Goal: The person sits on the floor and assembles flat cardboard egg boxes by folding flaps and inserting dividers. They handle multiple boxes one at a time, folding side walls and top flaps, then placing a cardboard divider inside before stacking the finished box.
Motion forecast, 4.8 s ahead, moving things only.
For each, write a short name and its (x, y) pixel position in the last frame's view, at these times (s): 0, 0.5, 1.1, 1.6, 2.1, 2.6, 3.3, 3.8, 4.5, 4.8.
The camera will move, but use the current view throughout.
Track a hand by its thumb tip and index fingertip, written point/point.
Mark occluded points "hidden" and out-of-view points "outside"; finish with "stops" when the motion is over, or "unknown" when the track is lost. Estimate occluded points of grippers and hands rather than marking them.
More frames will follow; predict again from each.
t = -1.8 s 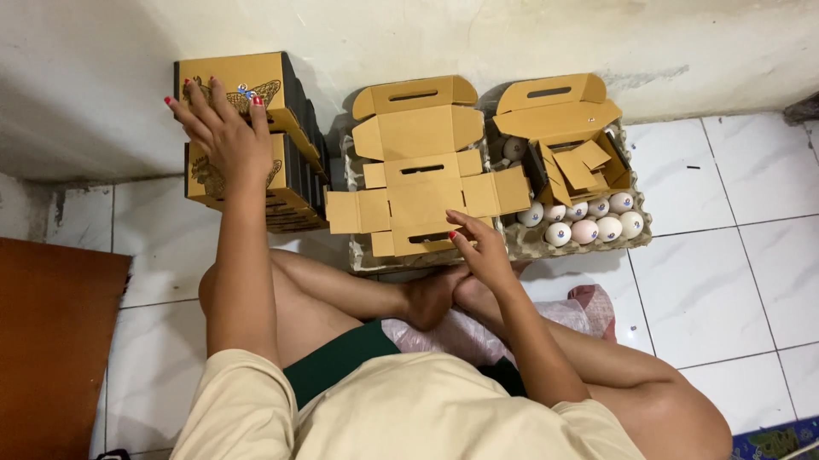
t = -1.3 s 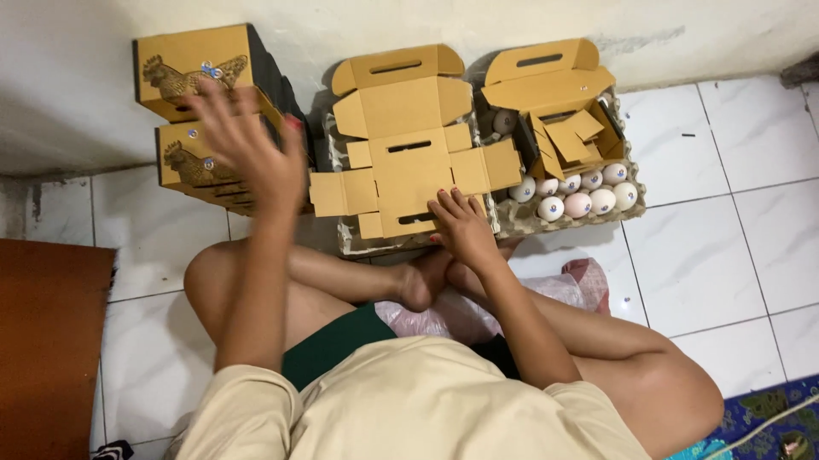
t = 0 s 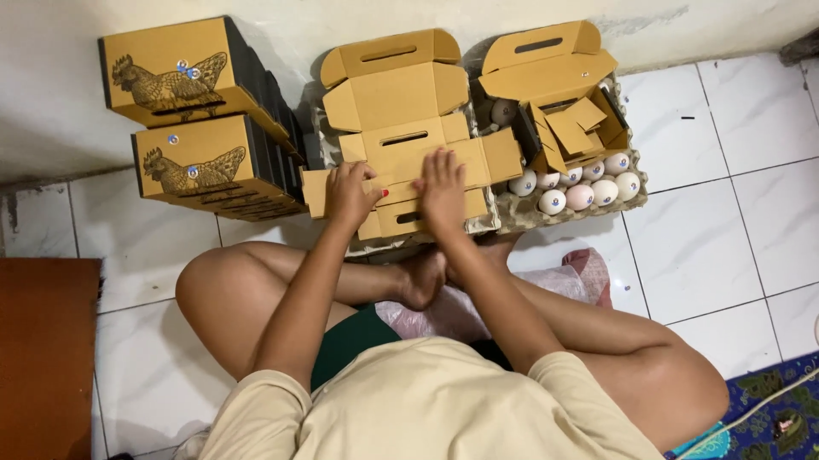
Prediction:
brown cardboard egg box with chicken print: (407, 156) (408, 155) (407, 156) (405, 155) (408, 182) (410, 197) (405, 193) stops
left hand: (382, 195)/(371, 178) (385, 196)/(376, 180) (401, 197)/(389, 172) (400, 198)/(388, 172) (346, 174)/(351, 167) (320, 174)/(311, 157) (381, 183)/(374, 154) stops
right hand: (415, 181)/(426, 155) (431, 174)/(445, 142) (451, 143)/(461, 113) (462, 149)/(454, 135) (477, 166)/(446, 152) (432, 182)/(451, 146) (363, 196)/(378, 159) (387, 198)/(404, 162) (437, 204)/(474, 170) (398, 230)/(423, 187)

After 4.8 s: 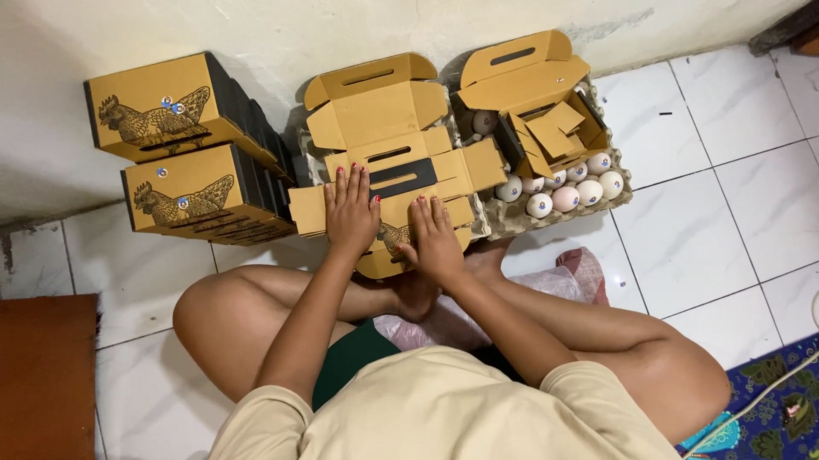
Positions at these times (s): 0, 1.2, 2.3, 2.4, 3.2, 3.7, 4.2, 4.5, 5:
left hand: (376, 199)/(364, 171) (366, 236)/(350, 207) (407, 250)/(384, 213) (406, 250)/(384, 212) (397, 231)/(383, 210) (380, 219)/(332, 192) (383, 219)/(334, 181) (385, 218)/(370, 182) (386, 217)/(378, 189)
right hand: (394, 246)/(415, 202) (401, 242)/(415, 198) (402, 231)/(412, 194) (392, 217)/(409, 182) (423, 206)/(423, 190) (425, 192)/(454, 161) (414, 189)/(411, 176) (416, 192)/(412, 176) (432, 218)/(429, 196)

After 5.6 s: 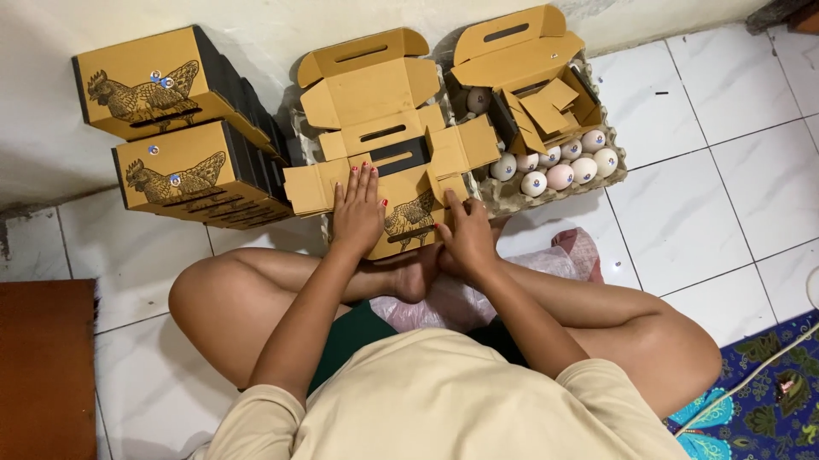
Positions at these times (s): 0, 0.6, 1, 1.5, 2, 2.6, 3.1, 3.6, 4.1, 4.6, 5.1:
brown cardboard egg box with chicken print: (401, 194) (399, 193) (394, 193) (396, 192) (395, 185) (394, 171) (379, 144) (381, 147) (372, 148) (375, 149) (382, 170)
left hand: (383, 201)/(373, 171) (379, 201)/(368, 169) (368, 252)/(338, 226) (397, 270)/(389, 237) (384, 262)/(373, 221) (356, 193)/(326, 160) (357, 126)/(285, 93) (411, 187)/(391, 177) (409, 186)/(423, 151) (414, 194)/(424, 156) (420, 175)/(405, 180)
right hand: (439, 226)/(448, 188) (425, 224)/(431, 227) (422, 228)/(429, 228) (426, 229)/(431, 227) (469, 200)/(461, 200) (487, 184)/(481, 183) (463, 193)/(461, 186) (434, 186)/(435, 162) (429, 186)/(425, 171) (427, 131)/(426, 123) (433, 128)/(434, 127)

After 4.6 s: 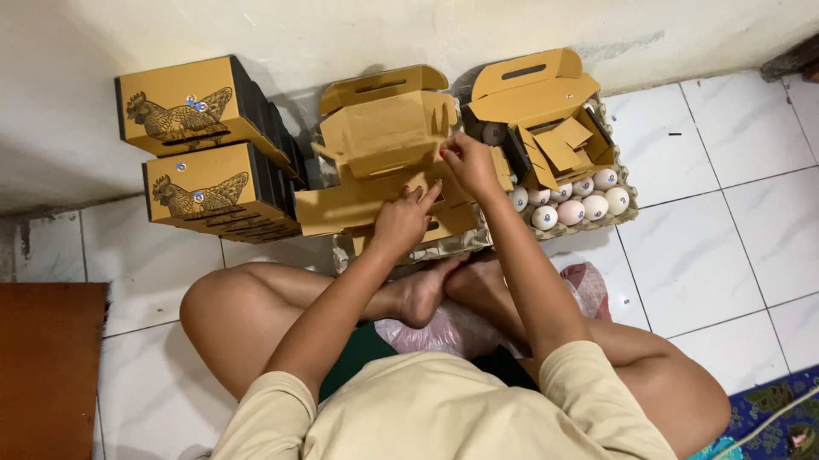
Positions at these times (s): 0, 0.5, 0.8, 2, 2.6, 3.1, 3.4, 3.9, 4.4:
brown cardboard egg box with chicken print: (390, 172) (397, 194) (395, 191) (394, 170) (401, 190) (397, 168) (395, 167) stops
left hand: (427, 217)/(439, 181) (435, 202)/(419, 205) (439, 202)/(425, 208) (429, 214)/(435, 180) (429, 220)/(420, 195) (429, 206)/(440, 176) (428, 207)/(438, 176) (426, 197)/(418, 157) (420, 196)/(416, 138)
right hand: (443, 157)/(442, 150) (448, 155)/(450, 154) (445, 160)/(443, 159) (438, 162)/(436, 171) (487, 185)/(502, 164) (470, 181)/(478, 166) (449, 174)/(448, 157) (435, 179)/(440, 161) (423, 190)/(433, 167)

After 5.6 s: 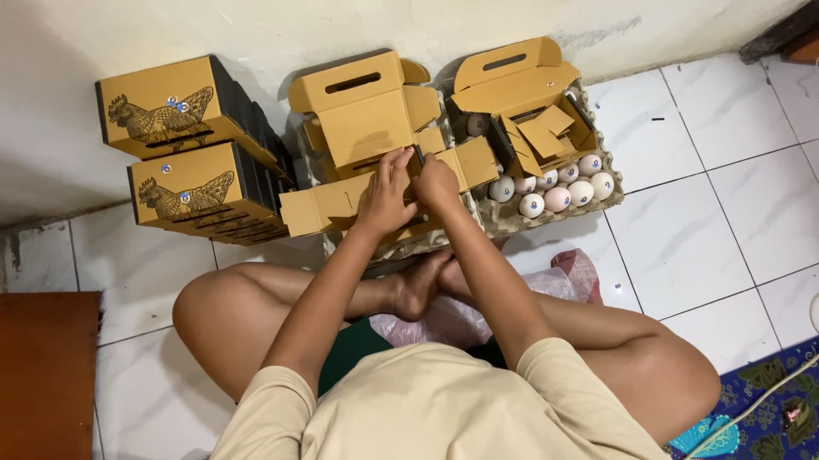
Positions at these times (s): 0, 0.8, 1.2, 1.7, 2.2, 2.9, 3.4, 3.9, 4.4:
brown cardboard egg box with chicken print: (374, 164) (368, 166) (370, 167) (399, 176) (396, 173) (397, 175) stops
left hand: (413, 206)/(413, 150) (396, 203)/(388, 197) (395, 201)/(388, 196) (337, 214)/(300, 198) (341, 215)/(324, 186) (370, 183)/(364, 187) (374, 183)/(364, 177) (369, 187)/(363, 181) (359, 179)/(362, 178)
right hand: (419, 180)/(428, 169) (396, 166)/(415, 125) (406, 208)/(404, 128) (435, 209)/(439, 134) (423, 219)/(435, 146) (422, 209)/(428, 160) (398, 216)/(396, 196) (370, 210)/(372, 199) (362, 213)/(364, 196)

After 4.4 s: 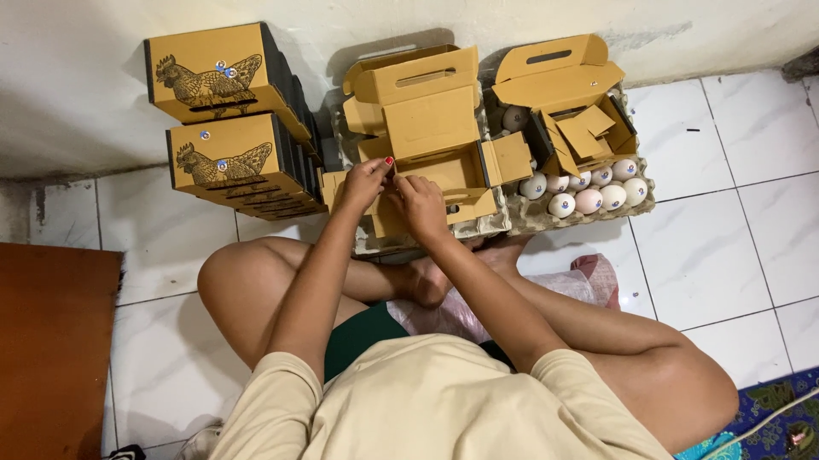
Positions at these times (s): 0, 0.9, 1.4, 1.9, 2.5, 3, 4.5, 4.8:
brown cardboard egg box with chicken print: (434, 164) (433, 159) (433, 159) (436, 159) (436, 149) (435, 147) (435, 176) (412, 161)
left hand: (388, 163)/(390, 162) (350, 201)/(335, 181) (366, 179)/(364, 180) (385, 170)/(378, 169) (396, 161)/(394, 167) (409, 162)/(385, 158) (391, 177)/(388, 161) (384, 147)/(365, 153)
right hand: (390, 198)/(394, 180) (395, 191)/(396, 177) (404, 190)/(393, 178) (414, 198)/(399, 178) (421, 186)/(417, 193) (421, 185)/(418, 194) (474, 157)/(476, 141) (445, 146)/(453, 153)

